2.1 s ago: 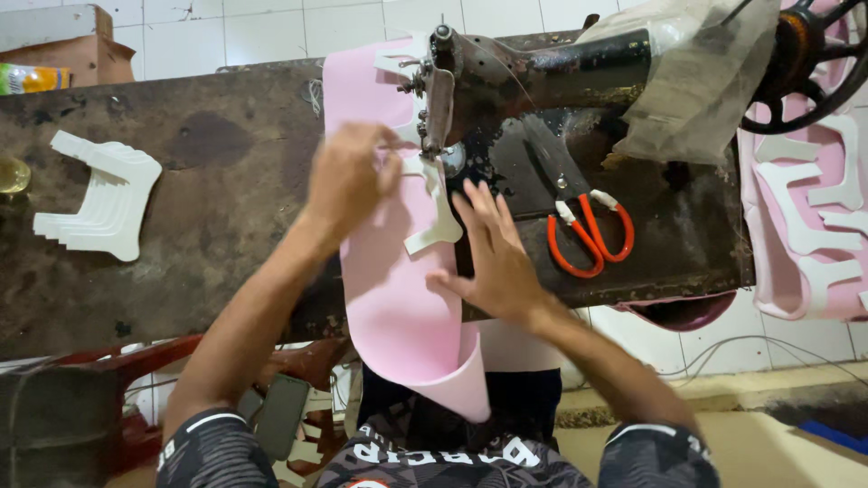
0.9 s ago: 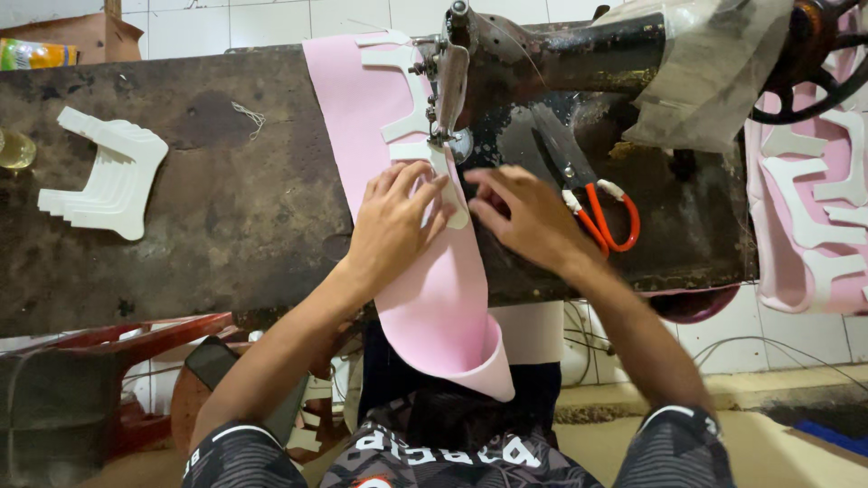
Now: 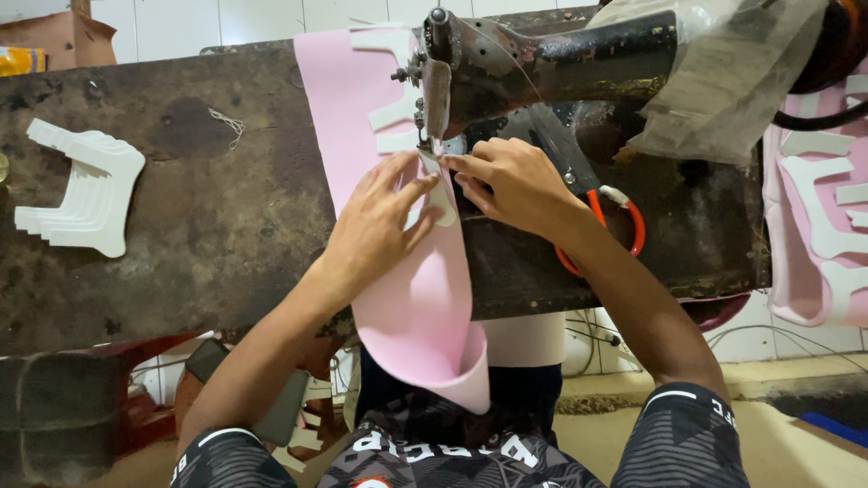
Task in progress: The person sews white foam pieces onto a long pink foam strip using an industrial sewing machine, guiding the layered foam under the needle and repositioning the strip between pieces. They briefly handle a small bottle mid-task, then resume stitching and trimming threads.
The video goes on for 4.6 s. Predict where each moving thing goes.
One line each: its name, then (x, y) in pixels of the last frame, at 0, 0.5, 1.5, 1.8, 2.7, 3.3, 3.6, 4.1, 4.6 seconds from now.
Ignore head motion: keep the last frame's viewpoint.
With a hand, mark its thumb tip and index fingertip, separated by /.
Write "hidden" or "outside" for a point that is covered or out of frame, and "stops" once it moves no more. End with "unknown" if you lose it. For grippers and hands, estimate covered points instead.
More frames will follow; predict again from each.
long pink foam strip: (418, 278) (392, 266) (383, 243) (378, 228) (437, 215) (440, 211) (437, 209) (430, 228) (408, 225)
white U-shaped foam piece: (434, 176) (427, 162) (421, 138) (421, 131) (376, 119) (379, 121) (376, 113) (397, 93) (415, 97)
left hand: (437, 215)/(433, 178) (423, 195)/(419, 157) (409, 160)/(427, 139) (401, 148)/(422, 137) (422, 181)/(404, 150) (413, 185)/(406, 160) (409, 180)/(404, 157) (400, 160)/(405, 136) (365, 142)/(347, 100)
right hand: (461, 185)/(447, 161) (464, 185)/(446, 164) (485, 116)/(480, 118) (485, 114)/(496, 134) (478, 124)/(486, 138) (477, 120)/(483, 127) (510, 160)/(497, 136) outside (534, 145)/(529, 128)

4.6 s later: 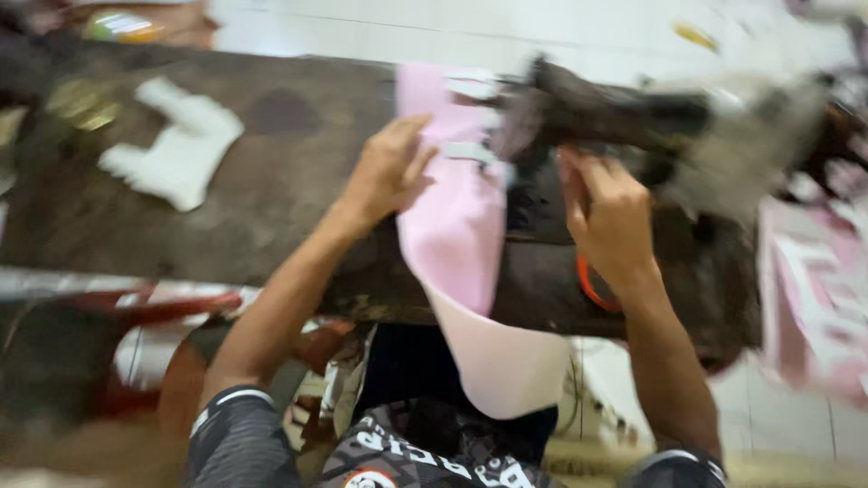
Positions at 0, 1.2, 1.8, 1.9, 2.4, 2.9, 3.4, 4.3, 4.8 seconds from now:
long pink foam strip: (454, 230) (440, 277) (424, 302) (428, 299) (434, 296) (433, 293) (429, 287) (360, 242) (366, 240)
white U-shaped foam piece: (486, 125) (462, 97) (482, 120) (488, 119) (488, 124) (491, 120) (489, 117) hidden hidden
white U-shaped foam piece: hidden (457, 182) (463, 222) (481, 225) (482, 223) (477, 220) (476, 218) (447, 180) (446, 186)
left hand: (435, 153)/(428, 117) (462, 193)/(454, 193) (457, 204)/(470, 175) (464, 204)/(476, 182) (465, 202)/(478, 190) (490, 203)/(482, 186) (490, 199)/(485, 180) (461, 188)/(462, 174) (461, 187)/(463, 176)
right hand: (578, 179)/(576, 165) (426, 423)/(405, 375) (468, 277)/(490, 200) (467, 280)/(493, 201) (472, 281)/(497, 202) (747, 140)/(755, 119) outside/(859, 147) (532, 121)/(527, 94) (534, 146)/(535, 127)

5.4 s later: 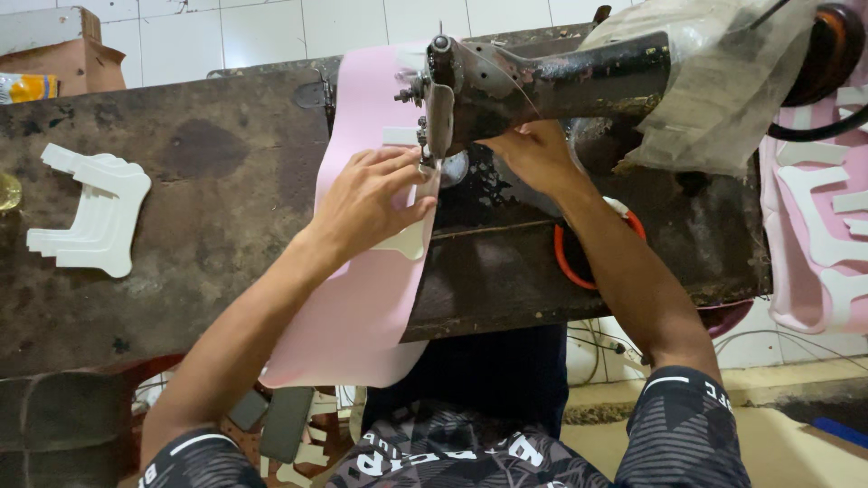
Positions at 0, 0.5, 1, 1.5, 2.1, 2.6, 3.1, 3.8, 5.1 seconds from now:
long pink foam strip: (366, 291) (401, 298) (410, 308) (432, 320) (443, 299) (409, 291) (402, 289) (376, 272) (460, 242)
white U-shaped foam piece: (422, 98) (420, 109) (417, 119) (402, 129) (406, 109) (417, 89) (418, 77) (413, 57) (349, 78)
white U-shaped foam piece: (419, 214) (444, 212) (445, 218) (441, 223) (446, 206) (437, 194) (433, 178) (426, 155) (400, 144)
left hand: (429, 202)/(421, 180) (423, 207)/(428, 181) (418, 193)/(425, 181) (436, 230)/(439, 201) (454, 238)/(437, 198) (437, 222)/(425, 182) (429, 205)/(412, 170) (420, 182)/(427, 157) (430, 197)/(407, 172)
right hand: (486, 134)/(481, 139) (481, 147)/(495, 155) (443, 301)/(472, 290) (475, 295)/(496, 281) (467, 200)/(447, 175) (468, 203)/(446, 177) (467, 202)/(444, 177) (481, 128)/(479, 124) (477, 133)/(466, 115)

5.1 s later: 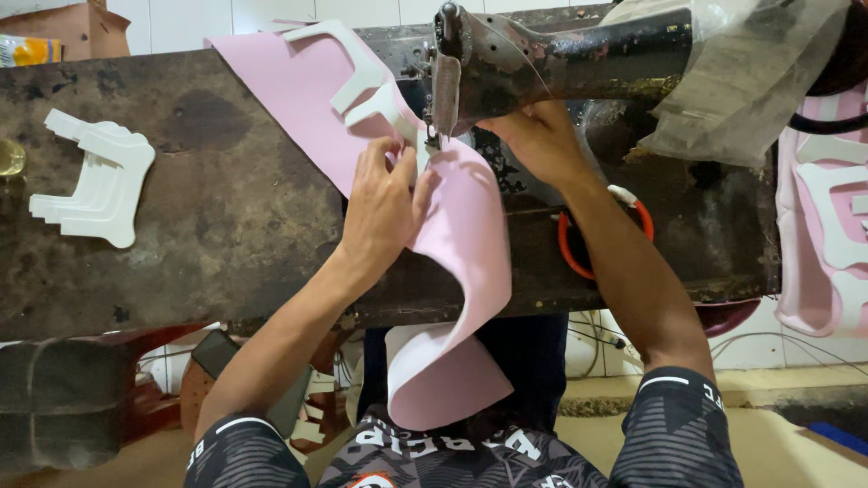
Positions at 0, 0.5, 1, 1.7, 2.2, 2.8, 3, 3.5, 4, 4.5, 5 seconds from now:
long pink foam strip: (461, 224) (465, 227) (462, 233) (431, 244) (363, 198) (411, 278) (423, 301) (416, 294) (409, 291) (394, 290) (392, 289)
white U-shaped foam piece: (353, 47) (352, 48) (346, 45) (376, 50) (307, 59) (339, 44) (372, 39) (401, 36) (399, 34) (409, 34) hidden
white U-shaped foam piece: (403, 119) (404, 120) (401, 111) (403, 109) (350, 95) (379, 89) (407, 96) (430, 94) stops
white U-shaped foam piece: hidden hidden hidden hidden (85, 174) (362, 179) (431, 195) (439, 215) (442, 207) stops
black sewing machine handwheel: (838, 47) (838, 47) (856, 39) hidden hidden hidden outside stops
left hand: (433, 177)/(411, 150) (423, 182)/(414, 156) (417, 173)/(412, 145) (386, 174)/(379, 142) (125, 186)/(96, 189) (367, 195)/(347, 172) (436, 207)/(427, 177) (423, 193)/(431, 169) (421, 183)/(428, 165) (421, 179)/(432, 160) (442, 187)/(434, 163)
right hand: (484, 112)/(474, 93) (482, 111)/(479, 118) (864, 11)/(852, 7) (510, 212)/(520, 202) (282, 248)/(262, 220) (414, 229)/(410, 202) (457, 276)/(461, 210) (486, 158)/(484, 147) (477, 11)/(461, 3) (456, 214)/(472, 129) (449, 249)/(457, 152)

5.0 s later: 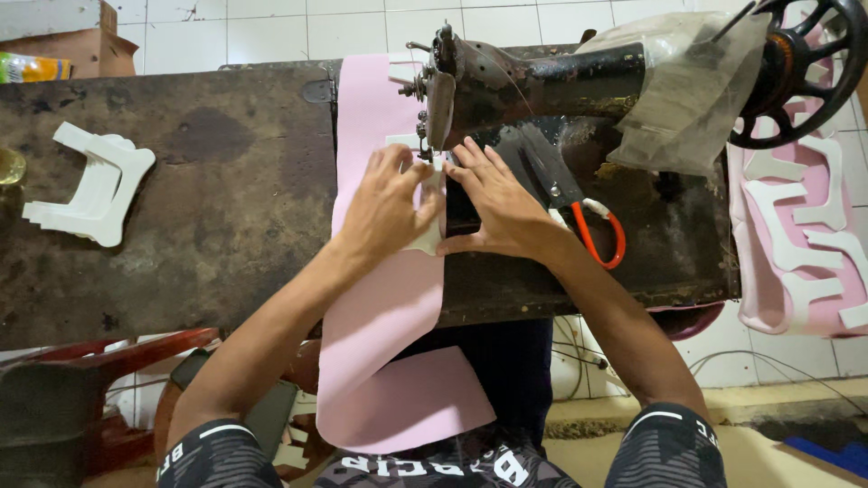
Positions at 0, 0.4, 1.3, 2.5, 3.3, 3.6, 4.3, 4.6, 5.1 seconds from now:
long pink foam strip: (387, 291) (378, 289) (317, 272) (326, 276) (329, 276) (312, 263) (319, 265) (318, 265) (385, 284)
white U-shaped foam piece: (433, 210) (426, 207) (393, 186) (399, 189) (398, 191) (389, 181) (394, 184) (396, 186) (428, 206)
black sewing machine handwheel: (793, 68) (791, 68) (784, 66) (794, 71) (795, 61) (776, 72) stops
left hand: (434, 195)/(427, 173) (440, 190)/(430, 169) (413, 187)/(419, 172) (421, 186)/(427, 166) (420, 189)/(425, 172) (407, 185)/(413, 170) (413, 183)/(413, 171) (413, 187)/(412, 173) (430, 201)/(425, 177)
right hand: (441, 252)/(448, 162) (812, 1)/(812, 6) (466, 51)/(450, 31) (811, 16)/outside (838, 69)/(855, 34) (467, 119)/(463, 104) (482, 132)/(479, 125) (487, 138)/(486, 143) (480, 136)/(482, 146)

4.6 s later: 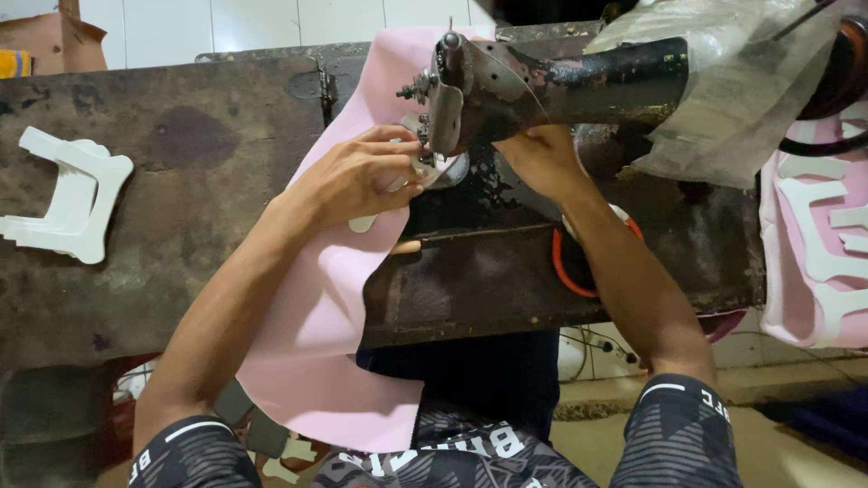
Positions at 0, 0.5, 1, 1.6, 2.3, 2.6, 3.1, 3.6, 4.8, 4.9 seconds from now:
long pink foam strip: (315, 278) (387, 297) (419, 299) (432, 312) (414, 295) (392, 284) (388, 281) (379, 269) (393, 290) (394, 294)
white U-shaped foam piece: hidden (423, 97) (411, 106) (411, 112) (418, 89) (422, 78) (420, 70) (410, 68) (417, 74) (417, 78)
white U-shaped foam piece: (396, 194) (432, 216) (444, 212) (446, 213) (439, 196) (431, 184) (430, 167) (427, 149) (426, 172) (428, 180)
black sewing machine handwheel: (838, 70) (838, 70) (838, 70) (838, 70) (838, 70) (838, 70) (838, 70) (829, 71) outside outside
left hand: (414, 194)/(414, 179) (434, 211)/(427, 184) (412, 192)/(420, 178) (449, 236)/(438, 206) (438, 227)/(435, 191) (429, 211)/(417, 178) (430, 194)/(412, 141) (418, 185)/(422, 152) (414, 224)/(404, 212) (416, 230)/(406, 219)
right hand: (496, 132)/(494, 137) (488, 131)/(490, 142) (457, 276)/(477, 176) (468, 217)/(458, 181) (466, 199)/(447, 176) (467, 203)/(448, 180) (467, 196)/(448, 179) (824, 41)/(817, 42) (576, 162)/(569, 150) outside/(841, 100)

